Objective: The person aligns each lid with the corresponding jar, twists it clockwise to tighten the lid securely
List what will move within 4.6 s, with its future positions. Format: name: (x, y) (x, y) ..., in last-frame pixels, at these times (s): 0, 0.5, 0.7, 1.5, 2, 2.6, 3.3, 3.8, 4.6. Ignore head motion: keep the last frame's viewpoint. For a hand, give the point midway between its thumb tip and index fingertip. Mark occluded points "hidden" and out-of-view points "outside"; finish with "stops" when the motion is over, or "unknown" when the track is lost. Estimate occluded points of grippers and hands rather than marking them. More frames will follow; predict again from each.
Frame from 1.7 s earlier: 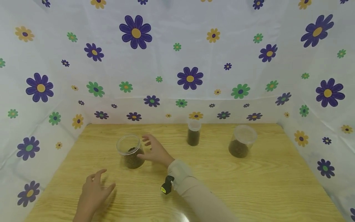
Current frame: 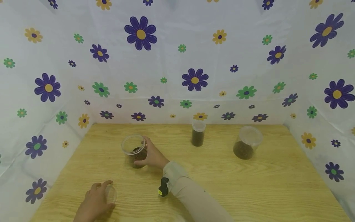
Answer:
clear wide jar with dark contents: (136, 152) (136, 152) (136, 152) (139, 152) (142, 151) (149, 150) (159, 149) (169, 150) (183, 152)
clear round plastic lid: (109, 195) (109, 196) (109, 196) (112, 192) (116, 189) (122, 182) (131, 173) (133, 174) (143, 169)
left hand: (113, 188) (113, 190) (113, 189) (115, 186) (119, 183) (124, 175) (133, 165) (134, 167) (145, 161)
right hand: (135, 146) (134, 147) (134, 147) (137, 146) (141, 147) (147, 146) (156, 146) (165, 147) (178, 149)

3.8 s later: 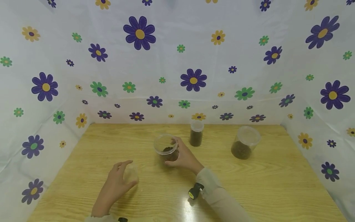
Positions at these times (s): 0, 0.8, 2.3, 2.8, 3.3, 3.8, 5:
clear wide jar with dark contents: (167, 150) (181, 152) (201, 160) (203, 160) (199, 160) (196, 161) (195, 162)
clear round plastic lid: (131, 175) (141, 169) (158, 163) (161, 163) (165, 161) (166, 160) (176, 160)
left hand: (132, 167) (143, 161) (158, 159) (161, 158) (166, 157) (167, 155) (176, 156)
right hand: (163, 147) (176, 149) (195, 157) (196, 157) (193, 157) (190, 159) (189, 159)

